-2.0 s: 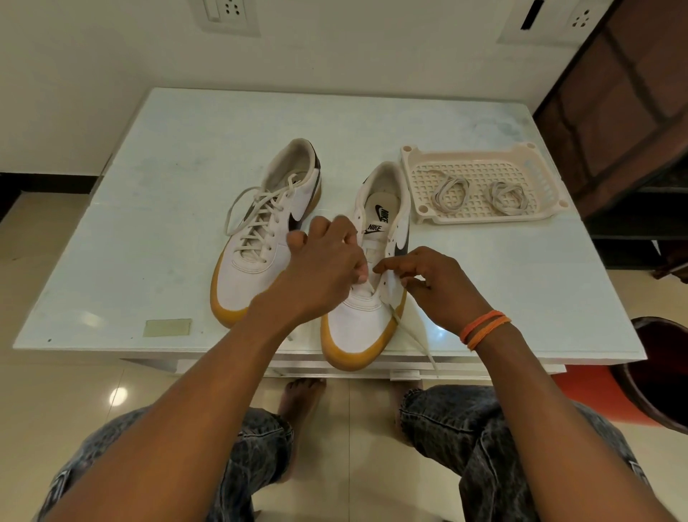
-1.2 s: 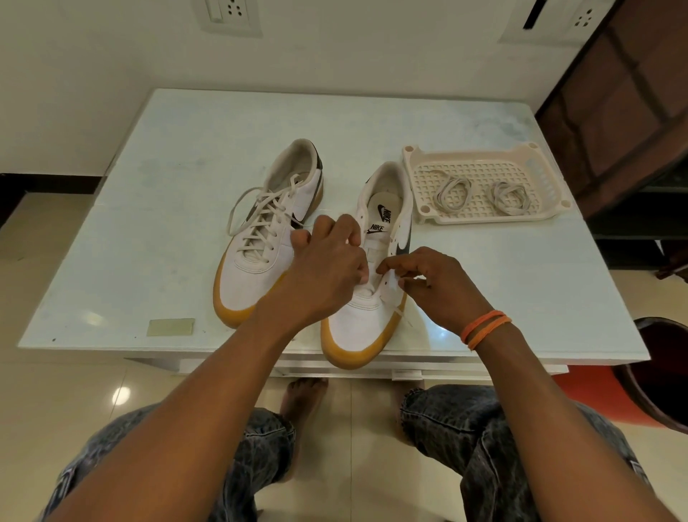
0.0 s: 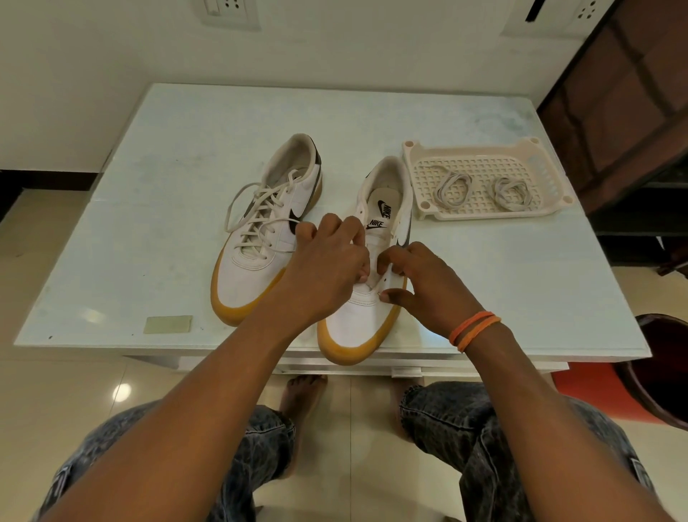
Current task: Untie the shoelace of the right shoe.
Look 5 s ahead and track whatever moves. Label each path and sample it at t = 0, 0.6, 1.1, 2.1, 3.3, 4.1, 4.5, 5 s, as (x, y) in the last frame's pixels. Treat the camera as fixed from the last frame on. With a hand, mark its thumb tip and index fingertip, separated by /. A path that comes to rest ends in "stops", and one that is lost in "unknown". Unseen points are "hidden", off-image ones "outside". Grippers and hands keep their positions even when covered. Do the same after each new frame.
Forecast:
white shoelace: (368, 281) (350, 264) (395, 243) (396, 277) (407, 269) (386, 281) (428, 260) (404, 275)
left hand: (356, 269)/(364, 266) (378, 235)/(381, 234) (354, 305)/(344, 250) (327, 286)/(328, 275) (341, 259)/(383, 243) (325, 254)/(379, 242) stops
right hand: (382, 295)/(378, 268) (366, 279)/(372, 237) (482, 249)/(494, 241) (469, 254)/(474, 261) (425, 256)/(425, 246) (391, 270)/(394, 257) (457, 232)/(461, 234) (378, 285)/(381, 279)

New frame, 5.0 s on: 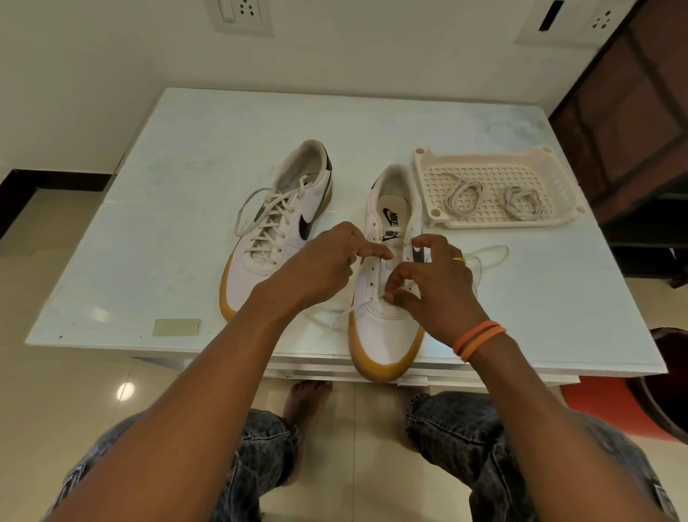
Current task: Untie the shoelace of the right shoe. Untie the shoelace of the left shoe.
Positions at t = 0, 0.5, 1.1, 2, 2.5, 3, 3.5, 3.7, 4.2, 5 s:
white sneaker with gum sole: (389, 278) (390, 277) (398, 276) (396, 277) (395, 276) (398, 276) (399, 276) (399, 276) (399, 255) (372, 162)
white sneaker with gum sole: (274, 231) (274, 231) (274, 231) (274, 231) (274, 231) (274, 231) (274, 231) (274, 231) (270, 235) (313, 249)
white shoelace: (414, 283) (422, 272) (445, 271) (466, 268) (475, 269) (466, 271) (464, 263) (517, 260) (532, 274) (532, 274)
left hand: (335, 263)/(388, 252) (337, 261)/(387, 253) (356, 261)/(390, 255) (387, 277)/(389, 260) (383, 310)/(392, 275) (393, 294)/(393, 272) (399, 288)/(402, 238) (398, 282)/(399, 234) (328, 238)/(298, 184) (348, 269)/(287, 231)
right hand: (388, 293)/(390, 287) (418, 274)/(422, 256) (453, 247)/(449, 248) (409, 287)/(407, 286) (406, 278)/(404, 272) (496, 259)/(493, 254) (462, 287)/(457, 283) (504, 282)/(504, 278) (361, 285)/(408, 233) (345, 247)/(348, 229)

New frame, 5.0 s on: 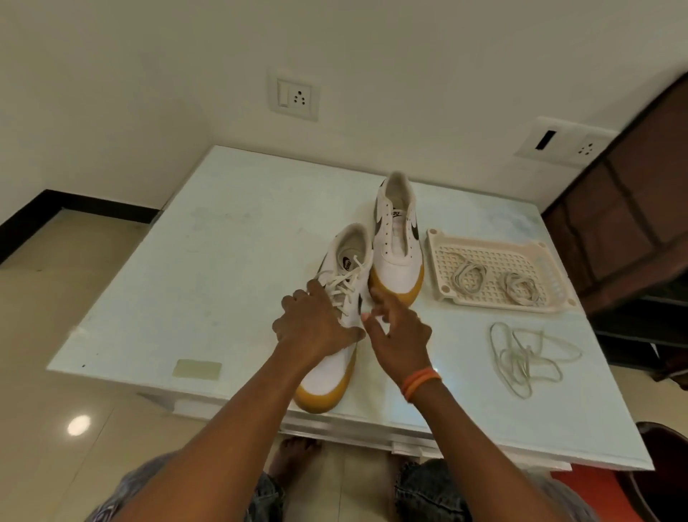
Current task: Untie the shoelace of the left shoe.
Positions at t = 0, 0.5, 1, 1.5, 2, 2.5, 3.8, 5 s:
white sneaker with gum sole: (340, 312) (375, 376) stops
white shoelace: (344, 286) (344, 286) (399, 364) (401, 361) (399, 349) (394, 354) (385, 349) (391, 352)
left hand: (368, 334)/(315, 291) (384, 400)/(346, 345) (370, 318)/(363, 323) (372, 322)/(369, 328) (355, 222)/(360, 246) (375, 322)/(365, 327) (320, 313)/(304, 302) (357, 301)/(350, 296)
right hand: (368, 314)/(370, 297) (404, 371)/(401, 373) (386, 317)/(390, 323) (394, 325)/(389, 326) (429, 301)/(426, 306) (452, 314)/(441, 323) (378, 336)/(395, 353) (378, 338)/(398, 357)

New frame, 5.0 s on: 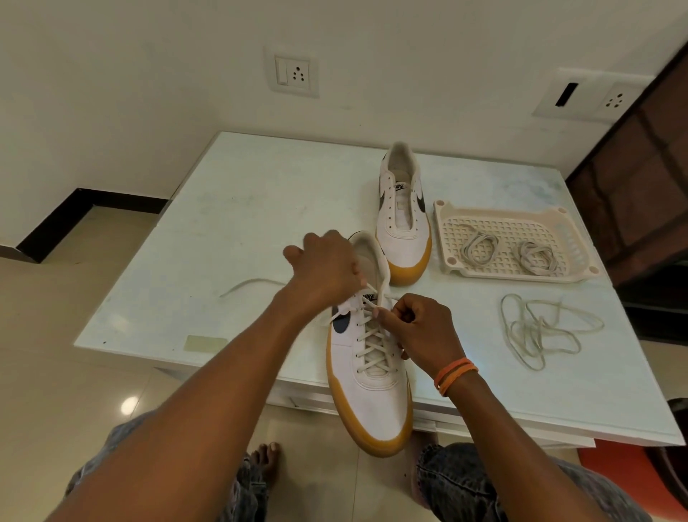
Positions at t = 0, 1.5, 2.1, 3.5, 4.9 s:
left hand: (353, 273)/(347, 269) (293, 277)/(303, 266) (326, 271)/(354, 270) (323, 267)/(354, 272) (352, 287)/(362, 286)
right hand: (375, 309)/(396, 327) (364, 306)/(365, 295) (381, 286)/(383, 283) (375, 289)/(383, 278) (368, 313)/(369, 309)

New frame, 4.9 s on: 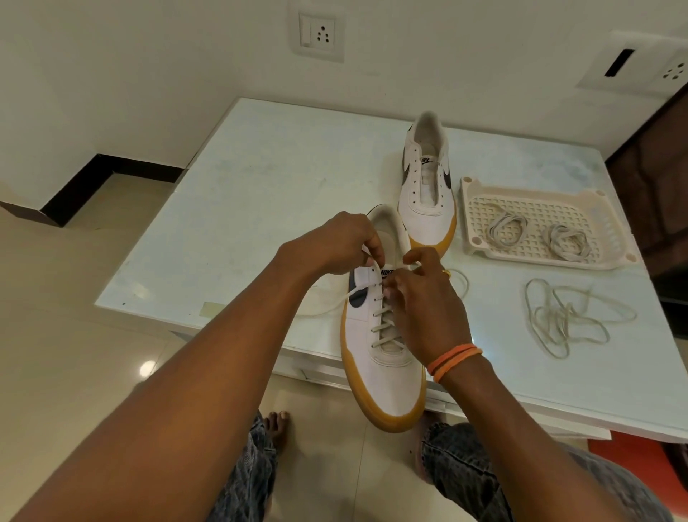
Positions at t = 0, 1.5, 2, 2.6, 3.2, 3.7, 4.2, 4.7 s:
white shoelace: (382, 299) (396, 294) (404, 292) (406, 291) (403, 291) (399, 293) (405, 303) (396, 310)
left hand: (372, 261)/(382, 261) (375, 264)/(383, 263) (375, 264)/(382, 265) (375, 265)/(382, 264) (376, 264)/(381, 263) (374, 280)/(390, 272) (359, 273)/(380, 271) (389, 291)/(383, 293)
right hand: (388, 289)/(388, 285) (417, 256)/(420, 285) (465, 245)/(463, 253) (471, 248)/(476, 252) (438, 253)/(444, 257) (405, 274)/(409, 264) (504, 260)/(506, 267) (448, 287)/(412, 247)

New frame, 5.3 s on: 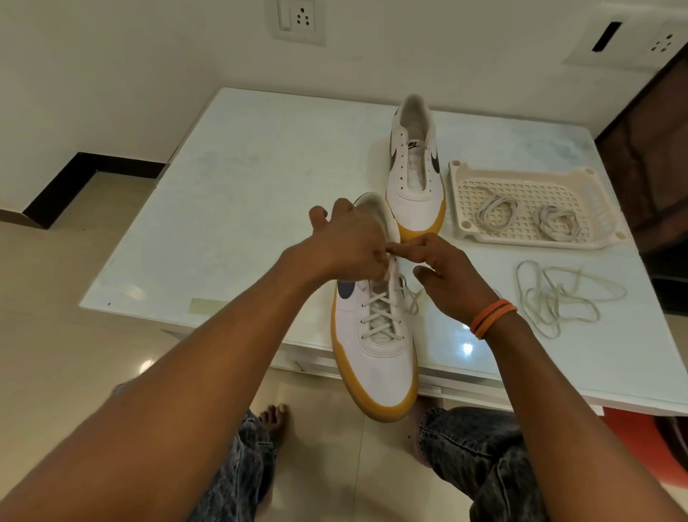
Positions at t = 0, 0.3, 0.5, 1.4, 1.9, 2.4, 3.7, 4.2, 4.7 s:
white shoelace: (381, 299) (376, 293) (368, 291) (364, 288) (362, 289) (369, 296) (369, 299) (364, 300) (366, 304)
left hand: (389, 273)/(379, 270) (346, 248)/(334, 245) (330, 253)/(315, 251) (341, 235)/(336, 221) (311, 246)/(294, 239) (368, 271)/(365, 268) (370, 266)/(373, 264) (354, 253)/(343, 257) (370, 269)/(364, 261)
right hand: (420, 270)/(384, 242) (422, 264)/(383, 244) (410, 264)/(396, 233) (366, 315)/(394, 333) (364, 312)/(391, 330) (366, 310)/(394, 330) (391, 279)/(387, 268) (381, 267)/(388, 280) (419, 270)/(404, 258)

